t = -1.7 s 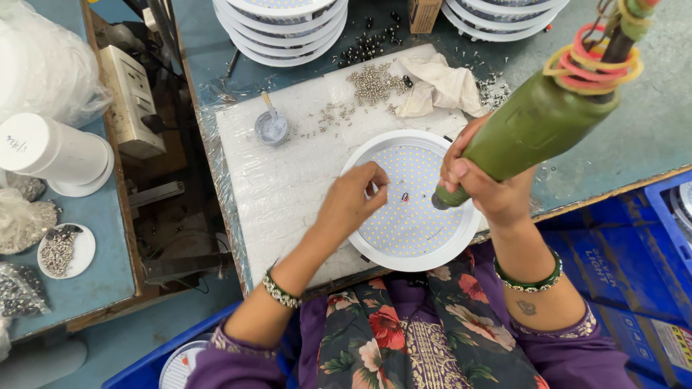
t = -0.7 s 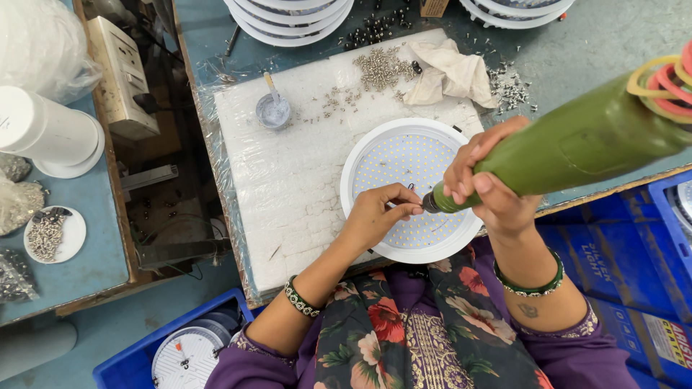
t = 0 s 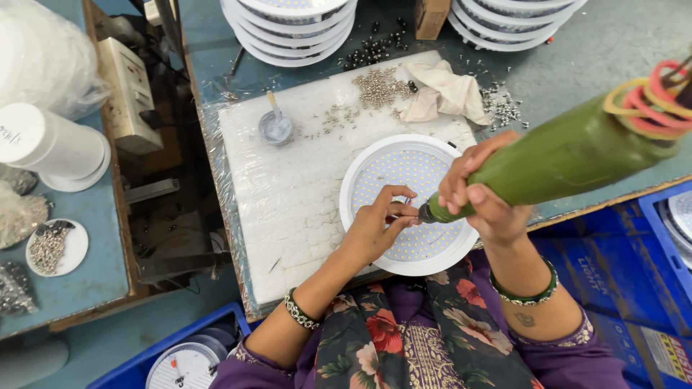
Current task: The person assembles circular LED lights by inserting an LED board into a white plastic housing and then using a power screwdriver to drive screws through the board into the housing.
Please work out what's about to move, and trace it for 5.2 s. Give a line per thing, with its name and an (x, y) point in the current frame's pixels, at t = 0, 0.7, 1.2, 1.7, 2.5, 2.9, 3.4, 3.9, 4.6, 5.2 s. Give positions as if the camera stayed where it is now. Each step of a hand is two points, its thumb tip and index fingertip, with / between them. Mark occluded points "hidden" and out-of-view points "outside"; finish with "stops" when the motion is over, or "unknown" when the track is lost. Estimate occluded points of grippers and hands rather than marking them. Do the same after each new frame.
green power screwdriver: (551, 160) (496, 181) (483, 185) (475, 178) (504, 168) (513, 171) (519, 165) (508, 176) (479, 185) (473, 186)
left hand: (412, 219)/(408, 195) (407, 219)/(408, 187) (405, 218)/(410, 184) (405, 215)/(406, 182) (404, 213)/(401, 209) (405, 219)/(406, 209) (402, 214)/(400, 195) (402, 215)/(398, 193) (404, 217)/(407, 191) (401, 270)/(399, 234)
right hand: (471, 192)/(476, 163) (429, 194)/(443, 177) (420, 191)/(437, 179) (414, 187)/(429, 174) (435, 182)/(449, 168) (435, 182)/(454, 169) (442, 185)/(456, 164) (434, 191)/(450, 170) (414, 193)/(429, 177) (411, 195)/(425, 177)

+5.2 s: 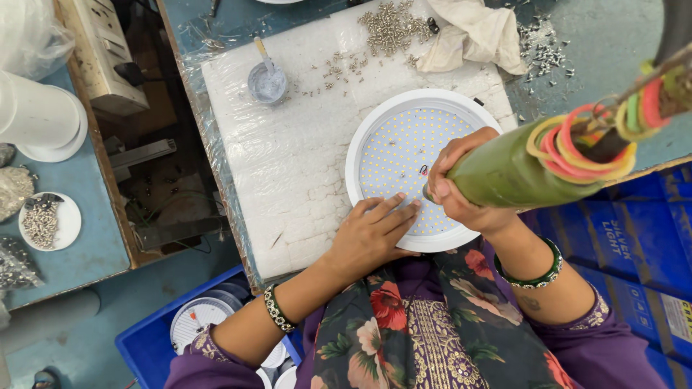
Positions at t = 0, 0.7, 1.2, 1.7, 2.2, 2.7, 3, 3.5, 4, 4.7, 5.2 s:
green power screwdriver: (514, 173) (609, 142) (606, 142) (624, 102) (628, 109) (572, 69) (534, 42) (527, 36) (510, 18) (645, 52) outside
left hand: (415, 253)/(414, 214) (360, 170)/(360, 152) (346, 101)/(338, 97) (425, 169)/(419, 148) (426, 167)/(424, 144) (420, 129)/(419, 95) (411, 117)/(419, 88) (406, 112)/(415, 84) (405, 109)/(410, 83) (384, 150)/(392, 143) (456, 186)/(452, 167)
right hand: (433, 181)/(452, 159) (523, 156)/(544, 131) (503, 161)/(527, 145) (510, 131)/(526, 105) (513, 131)/(527, 108) (476, 84)/(503, 60) (449, 64)/(470, 44) (449, 54)/(467, 42) (430, 47)/(448, 32) (519, 89)/(547, 63) (570, 171)/(593, 146)

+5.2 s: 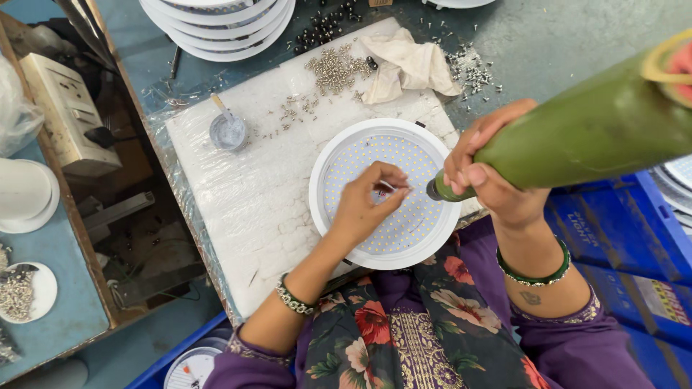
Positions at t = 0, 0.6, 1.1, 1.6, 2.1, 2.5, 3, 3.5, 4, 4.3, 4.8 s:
green power screwdriver: (573, 135) (585, 146) (580, 137) (548, 123) (544, 114) (544, 121) (563, 157) (569, 121) (570, 129) (559, 108) (559, 107)
left hand: (406, 194)/(399, 177) (421, 192)/(417, 170) (431, 179)/(429, 151) (432, 173)/(435, 144) (434, 171)/(437, 144) (434, 171)/(434, 145) (428, 174)/(431, 148) (307, 127)/(303, 119) (303, 122)/(296, 116) (418, 276)/(412, 266) (424, 261)/(423, 252)
right hand: (467, 168)/(487, 144) (485, 171)/(500, 142) (484, 159)/(505, 133) (466, 137)/(485, 125) (464, 132)/(484, 122) (463, 136)/(484, 124) (486, 160)/(503, 139) (503, 165)/(498, 133) (491, 172)/(490, 142) (489, 157)/(488, 124) (486, 161)/(481, 132)

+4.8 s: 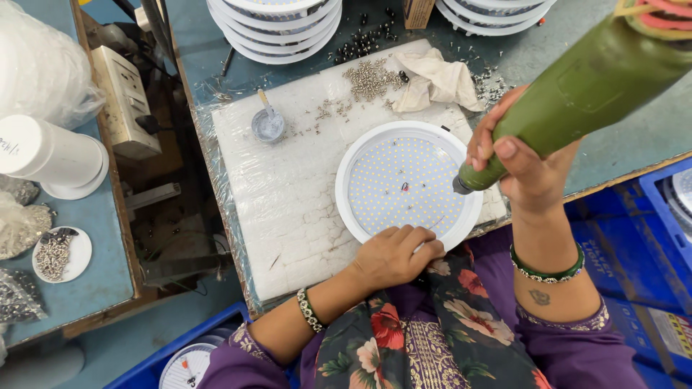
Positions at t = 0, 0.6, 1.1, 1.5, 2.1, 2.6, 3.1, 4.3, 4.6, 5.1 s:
green power screwdriver: (568, 97) (568, 125) (561, 129) (559, 137) (522, 169) (491, 188) (464, 181) (457, 167) (494, 141) (503, 129)
round white housing with LED board: (409, 190) (404, 172) (404, 172) (404, 172) (404, 172) (404, 172) (404, 172) (408, 166) (407, 174) (410, 174)
left hand: (435, 255)/(435, 245) (407, 202)/(410, 196) (412, 203)/(409, 187) (411, 203)/(407, 183) (406, 209)/(403, 185) (402, 216)/(407, 194) (399, 215)/(401, 197) (389, 228)/(398, 204) (392, 249)/(393, 212) (318, 136)/(318, 131)
right hand: (503, 142)/(499, 123) (499, 165)/(492, 137) (494, 170)/(482, 143) (492, 178)/(480, 148) (457, 196)/(459, 165) (440, 209)/(442, 181) (416, 200)/(422, 179) (403, 192)/(415, 175) (435, 182)/(437, 154) (441, 174)/(446, 147)

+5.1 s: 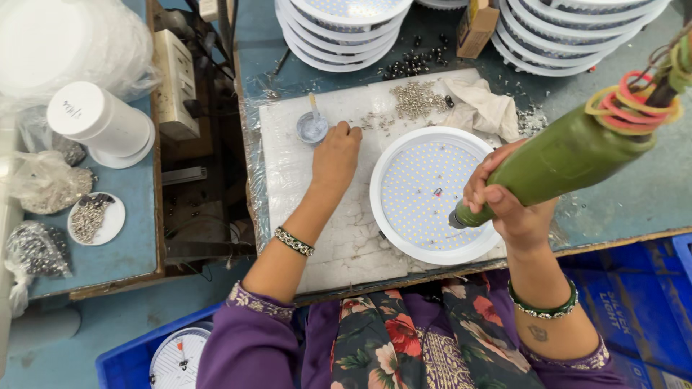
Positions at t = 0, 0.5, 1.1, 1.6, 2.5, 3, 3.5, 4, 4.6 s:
green power screwdriver: (557, 157) (550, 138) (527, 102) (528, 117) (444, 126) (422, 98) (420, 94) (440, 109) (625, 172)
left hand: (353, 143)/(354, 138) (350, 146)/(355, 134) (400, 185)/(404, 178) (403, 180)/(405, 176) (379, 180)/(382, 158) (372, 170)/(371, 164) (371, 171)/(370, 164) (375, 169)/(368, 166) (409, 144)/(406, 135)
right hand: (491, 191)/(494, 167) (488, 168)/(492, 150) (465, 127)/(470, 112) (464, 134)/(468, 117) (395, 141)/(406, 128) (372, 130)/(381, 123) (373, 130)/(381, 117) (387, 136)/(398, 123) (554, 179)/(565, 163)

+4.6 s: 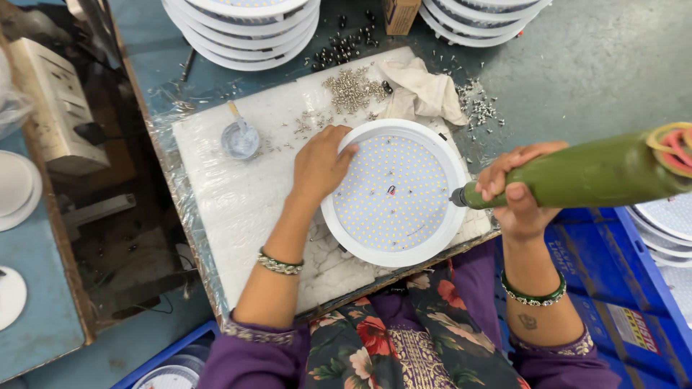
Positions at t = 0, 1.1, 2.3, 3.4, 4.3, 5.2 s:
green power screwdriver: (584, 175) (514, 204) (507, 170) (506, 223) (569, 163) (548, 169)
round white housing with LED board: (395, 192) (385, 165) (387, 169) (384, 167) (373, 183) (372, 181)
left hand: (357, 146)/(351, 135) (341, 129)/(333, 123) (343, 131)/(337, 123) (339, 132)/(333, 121) (336, 136)/(335, 125) (335, 135)/(334, 127)
right hand: (514, 189)/(521, 163) (578, 228)/(484, 189) (560, 185)/(456, 181) (539, 260)/(463, 203) (618, 194)/(526, 154) (597, 204)/(512, 159)

